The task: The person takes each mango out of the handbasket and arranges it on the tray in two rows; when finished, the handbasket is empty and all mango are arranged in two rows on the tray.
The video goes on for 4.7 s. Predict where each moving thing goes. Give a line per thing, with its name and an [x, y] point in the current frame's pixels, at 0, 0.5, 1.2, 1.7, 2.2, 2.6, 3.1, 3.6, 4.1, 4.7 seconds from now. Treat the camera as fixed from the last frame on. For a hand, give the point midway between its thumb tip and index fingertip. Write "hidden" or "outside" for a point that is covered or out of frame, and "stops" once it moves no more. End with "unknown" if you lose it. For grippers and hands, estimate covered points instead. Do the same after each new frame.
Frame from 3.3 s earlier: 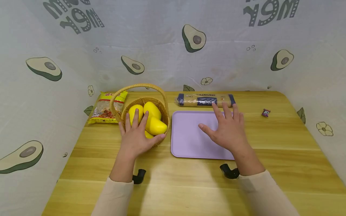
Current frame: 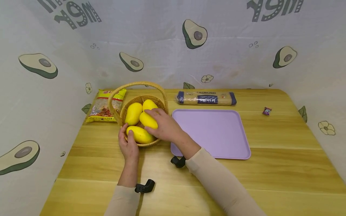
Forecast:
yellow mango: [150, 121] [156, 126] [185, 125] [183, 112] [180, 110] stops
right hand: [150, 120] [159, 124] [189, 119] [189, 104] stops

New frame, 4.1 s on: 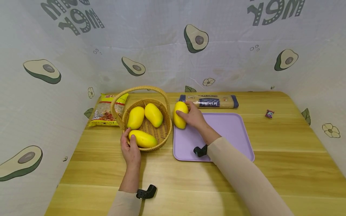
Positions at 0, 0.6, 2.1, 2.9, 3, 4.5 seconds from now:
yellow mango: [143, 139] [143, 139] [141, 138] [141, 138] [141, 138] [143, 130]
right hand: [187, 107] [189, 106] [144, 136] [144, 138] [144, 138] [148, 131]

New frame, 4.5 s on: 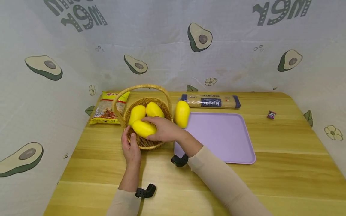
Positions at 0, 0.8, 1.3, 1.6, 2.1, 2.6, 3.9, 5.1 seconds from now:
yellow mango: [145, 129] [162, 131] [188, 125] [201, 114] [213, 110] [215, 114] [219, 117] [220, 117]
right hand: [149, 130] [168, 130] [193, 126] [204, 113] [221, 105] [222, 109] [226, 112] [221, 107]

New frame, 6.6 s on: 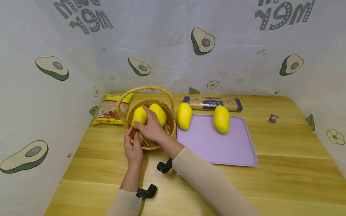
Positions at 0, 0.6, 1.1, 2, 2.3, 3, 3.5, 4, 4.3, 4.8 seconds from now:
yellow mango: [139, 117] [138, 116] [137, 117] [137, 117] [137, 116] [142, 110] [148, 115] [157, 120] [164, 125] [180, 135]
right hand: [145, 114] [142, 111] [140, 111] [141, 113] [140, 112] [146, 105] [153, 111] [162, 116] [167, 119] [181, 130]

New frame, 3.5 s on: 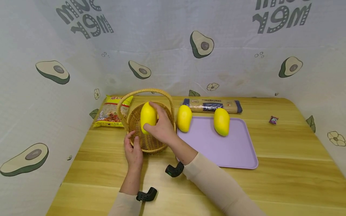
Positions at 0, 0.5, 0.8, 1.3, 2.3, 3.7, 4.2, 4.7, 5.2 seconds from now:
yellow mango: [148, 118] [157, 122] [164, 127] [179, 137] [188, 139] [184, 147] stops
right hand: [153, 114] [162, 118] [167, 121] [180, 132] [194, 132] [190, 138] [192, 137] [192, 137] [193, 135]

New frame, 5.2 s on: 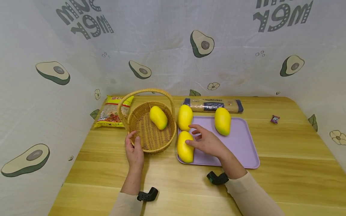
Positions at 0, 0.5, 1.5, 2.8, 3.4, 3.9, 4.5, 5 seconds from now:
right hand: [194, 134] [175, 140] [153, 113] [157, 112] [156, 114] [157, 115] [157, 115] [157, 113]

